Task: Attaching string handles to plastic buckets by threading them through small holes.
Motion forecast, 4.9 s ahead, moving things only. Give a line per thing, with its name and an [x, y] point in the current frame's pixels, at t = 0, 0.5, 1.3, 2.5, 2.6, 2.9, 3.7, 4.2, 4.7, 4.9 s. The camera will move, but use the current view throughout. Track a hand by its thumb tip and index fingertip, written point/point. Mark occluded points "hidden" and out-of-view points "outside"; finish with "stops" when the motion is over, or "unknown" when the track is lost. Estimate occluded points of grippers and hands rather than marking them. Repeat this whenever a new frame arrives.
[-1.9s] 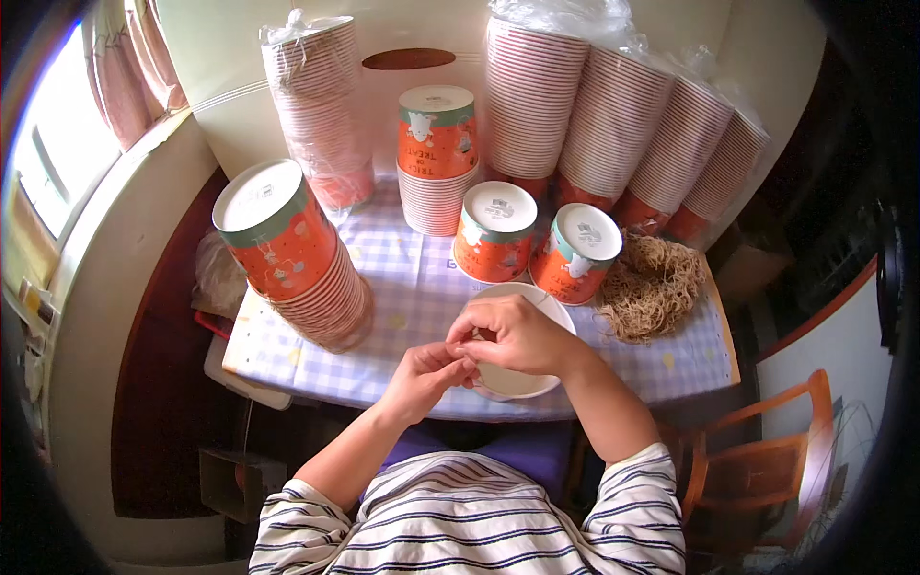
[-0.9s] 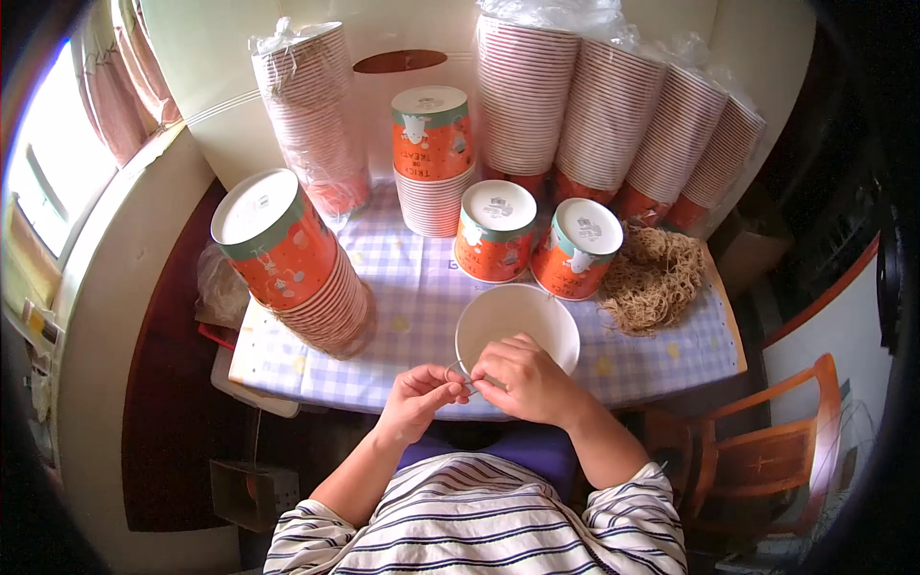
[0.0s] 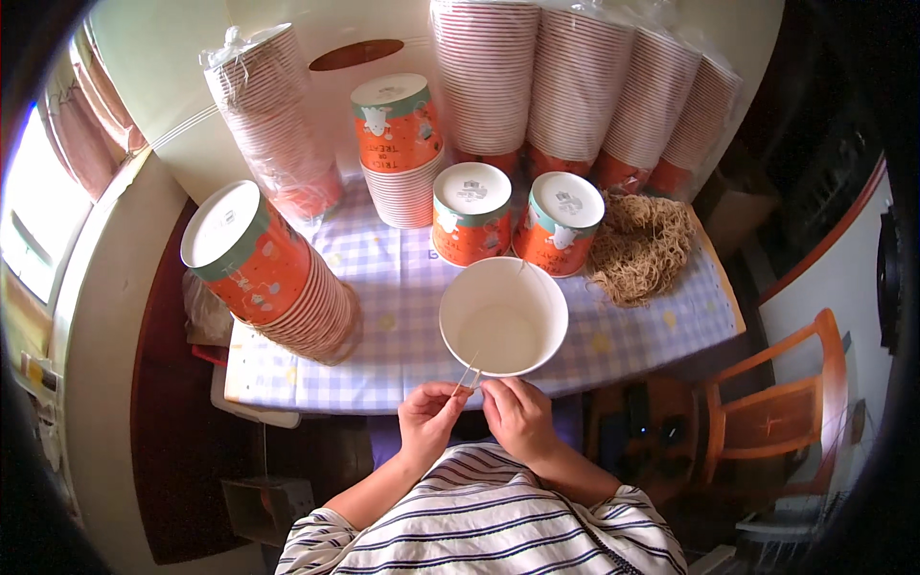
orange paper bucket with green band: [503, 318] [488, 310] stops
twine string: [469, 372] [463, 365] [470, 362] [457, 363] [456, 363] [469, 334] [470, 323] stops
left hand: [459, 397]/[457, 392] [460, 392]/[457, 387] [459, 389]/[457, 385] [450, 382]/[452, 384] [450, 381]/[452, 383] [450, 380]/[452, 380] [467, 390]/[459, 367] [466, 388]/[466, 371] stops
right hand: [487, 394]/[488, 383] [478, 386]/[468, 380] [478, 384]/[467, 382] [477, 377]/[473, 374] [477, 377]/[473, 375] [480, 378]/[473, 375] [478, 377]/[471, 377] stops

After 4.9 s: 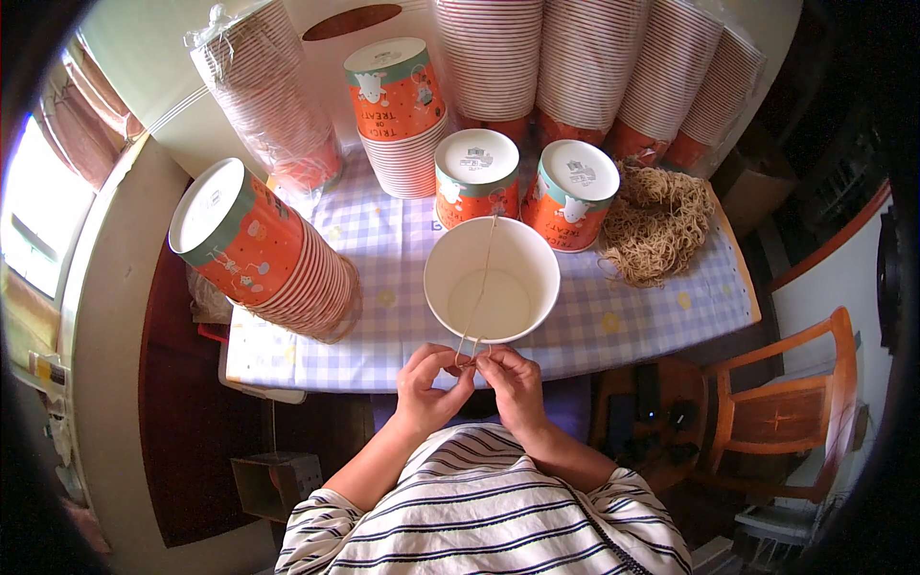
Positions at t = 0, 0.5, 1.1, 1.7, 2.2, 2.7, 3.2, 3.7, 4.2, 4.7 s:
twine string: [477, 303] [477, 303] [478, 303] [477, 303] [476, 303] [448, 331] [463, 331] [437, 317] [441, 301] [444, 310]
left hand: [466, 369]/[464, 357] [462, 369]/[460, 360] [458, 364]/[455, 360] [456, 360]/[453, 362] [457, 364]/[455, 368] [445, 367]/[441, 367] [453, 377]/[447, 379] [428, 369]/[425, 369] [469, 371]/[470, 351] [470, 376]/[475, 367]
right hand: [481, 360]/[475, 365] [485, 356]/[476, 362] [482, 357]/[474, 360] [484, 354]/[475, 356] [487, 352]/[478, 356] [477, 360]/[466, 361] [466, 369]/[460, 371] [489, 347]/[481, 348] stops

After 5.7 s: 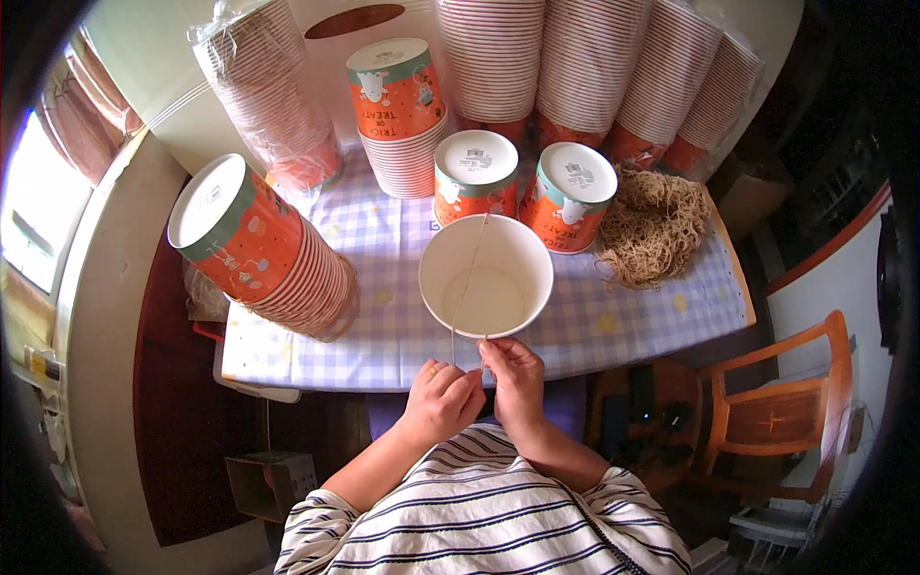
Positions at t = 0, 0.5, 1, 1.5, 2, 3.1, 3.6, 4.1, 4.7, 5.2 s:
orange paper bucket with green band: [486, 279] [485, 277] [485, 276] [484, 276] [468, 276] [472, 279] [447, 312] [464, 276] [457, 259] [447, 289]
twine string: [457, 306] [460, 304] [474, 284] [471, 271] [458, 264] [457, 298] [444, 328] [448, 276] [466, 329] hidden
left hand: [471, 382]/[477, 377] [470, 382]/[478, 375] [468, 347]/[470, 323] [476, 342]/[477, 332] [476, 342]/[476, 336] [416, 278]/[402, 252] [395, 274]/[401, 259] [437, 340]/[436, 320] [471, 397]/[485, 380] [410, 342]/[417, 328]
right hand: [484, 344]/[480, 343] [483, 341]/[479, 342] [482, 349]/[481, 343] [487, 344]/[485, 344] [485, 340]/[481, 344] [549, 287]/[537, 285] [526, 311]/[518, 303] [521, 314]/[528, 303] [526, 314]/[524, 304] [519, 307]/[498, 304]

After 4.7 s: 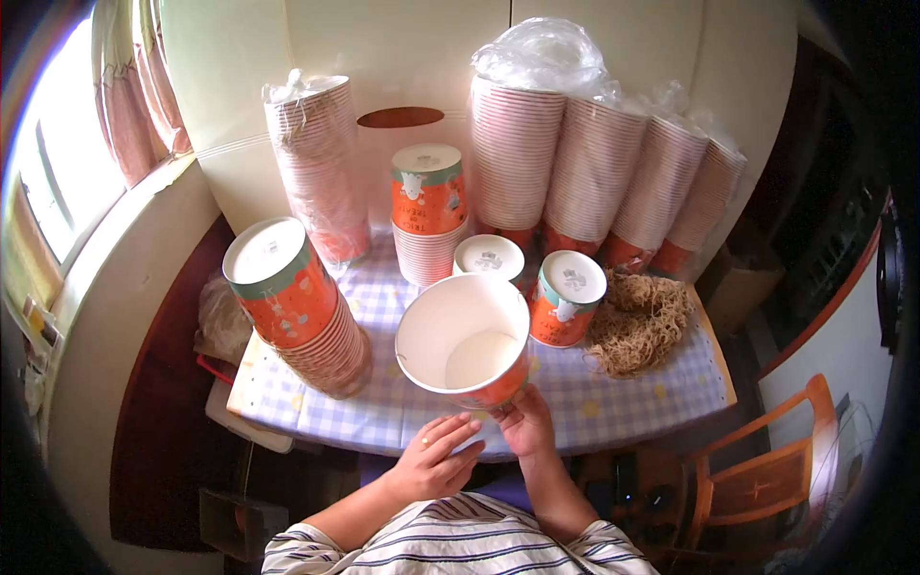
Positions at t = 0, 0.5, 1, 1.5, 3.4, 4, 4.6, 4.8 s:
orange paper bucket with green band: [466, 342] [455, 366] [449, 357] [457, 362] [454, 359] [435, 385] [432, 373] [431, 373]
left hand: [466, 456]/[481, 441] [421, 403]/[429, 391] [450, 406]/[455, 396] [463, 416]/[465, 406] [449, 411]/[469, 400] [470, 422]/[468, 392] [465, 425]/[472, 403] [475, 420]/[469, 405]
right hand: [520, 393]/[519, 385] [514, 388]/[496, 385] [468, 413]/[480, 402] [464, 427]/[468, 426] [473, 418]/[474, 418] [487, 398]/[489, 383] [471, 414]/[477, 409] [476, 413]/[473, 413]

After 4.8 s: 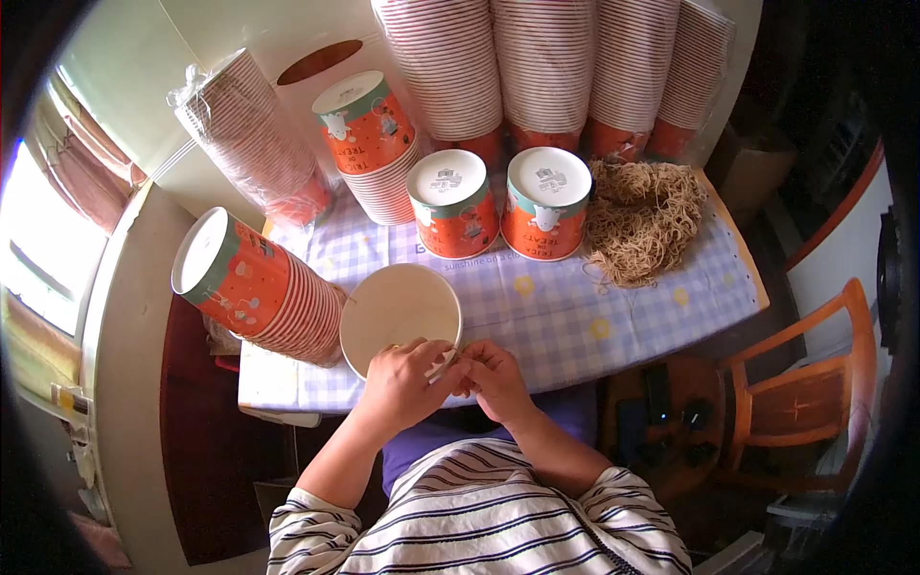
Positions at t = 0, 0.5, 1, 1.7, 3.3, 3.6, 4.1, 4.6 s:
orange paper bucket with green band: [401, 325] [401, 322] [403, 321] [411, 317] [207, 263] [220, 269] stops
twine string: hidden hidden hidden hidden [223, 287] [242, 293] [245, 298] [247, 299]
left hand: [458, 370]/[449, 352] [452, 362]/[445, 357] [452, 356]/[443, 361] [384, 381]/[390, 348] [434, 339]/[430, 329] stops
right hand: [463, 359]/[461, 359] [460, 361]/[458, 356] [459, 361]/[457, 355] [464, 362]/[476, 334] [214, 200]/[217, 200] [228, 212]/[230, 216] [235, 211]/[236, 214] [238, 218]/[239, 222]

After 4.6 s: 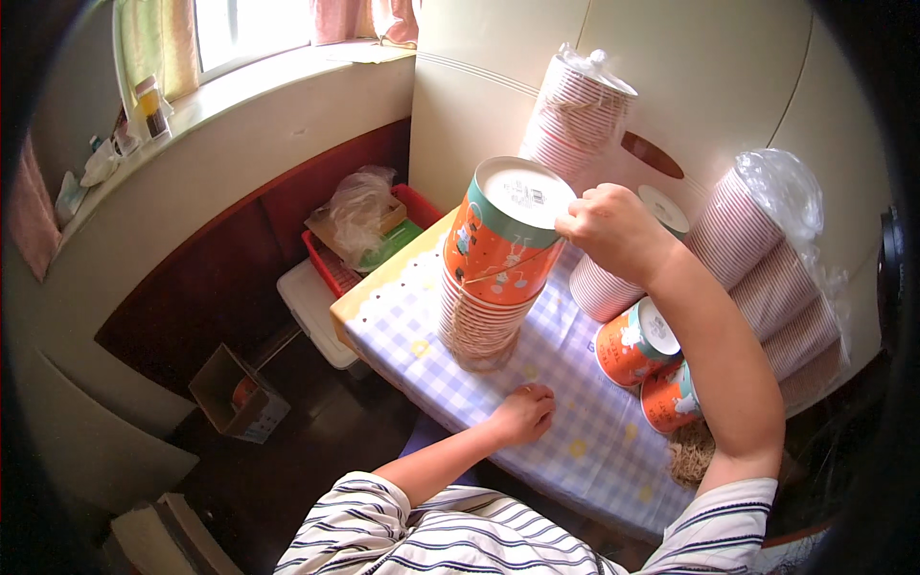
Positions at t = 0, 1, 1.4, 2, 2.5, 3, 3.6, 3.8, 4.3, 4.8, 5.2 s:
orange paper bucket with green band: [635, 342] [635, 342] [635, 342] [637, 340] [628, 366] [599, 391] [607, 401] stops
twine string: hidden hidden hidden hidden hidden hidden hidden [671, 442] [706, 435] [780, 404] [809, 400]
left hand: [548, 416]/[551, 409] [549, 415]/[551, 408] [546, 416]/[548, 410] [542, 415]/[545, 408] [542, 407]/[545, 393] [552, 372]/[558, 360] [541, 381]/[546, 374] stops
right hand: [582, 226]/[579, 229] [578, 234]/[577, 237] [602, 281]/[602, 254] [636, 365]/[657, 345] [662, 399]/[657, 391] [617, 425]/[606, 422] [659, 452]/[661, 453] [657, 452]/[660, 451] [728, 423]/[723, 422] [833, 358]/[835, 349] unknown

